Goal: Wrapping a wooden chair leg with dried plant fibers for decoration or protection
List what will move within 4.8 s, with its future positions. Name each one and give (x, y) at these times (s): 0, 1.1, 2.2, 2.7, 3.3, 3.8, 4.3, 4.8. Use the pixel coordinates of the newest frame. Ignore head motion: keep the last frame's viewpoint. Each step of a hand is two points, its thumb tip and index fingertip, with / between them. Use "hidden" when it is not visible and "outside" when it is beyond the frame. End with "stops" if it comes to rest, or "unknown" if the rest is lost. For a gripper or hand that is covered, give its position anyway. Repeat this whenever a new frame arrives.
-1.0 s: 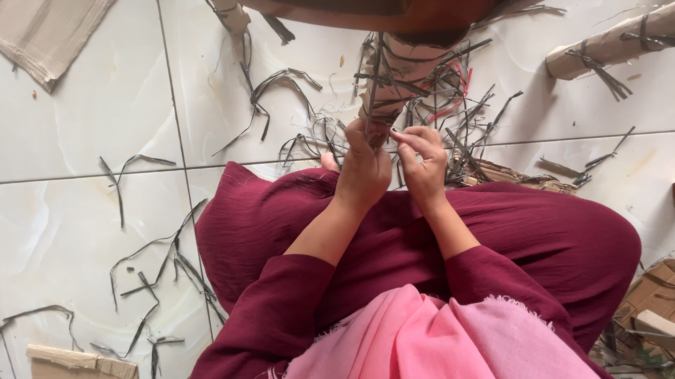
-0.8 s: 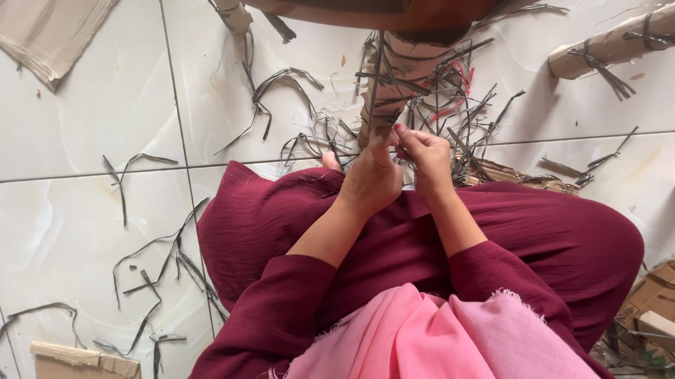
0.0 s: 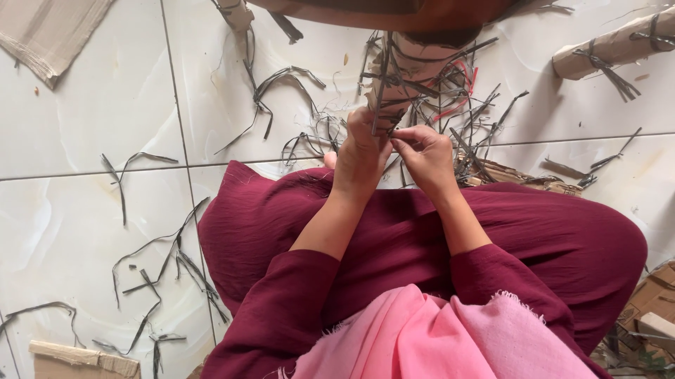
black fiber tie strip: (389, 132) (397, 127) (404, 120) (396, 139) (399, 125) (398, 132) stops
left hand: (387, 138)/(370, 116) (396, 131)/(395, 137) (399, 133)/(395, 132) (403, 133)/(399, 128) (405, 132)/(397, 128) (402, 137)/(398, 135) (397, 138)/(388, 136) (395, 137)/(388, 136)
right hand: (392, 140)/(393, 132) (414, 124)/(413, 122) (412, 117)/(413, 122) (399, 145)/(395, 138) (400, 134)/(402, 134) (396, 139)/(391, 131) (396, 136)/(398, 133) (399, 139)/(397, 135)

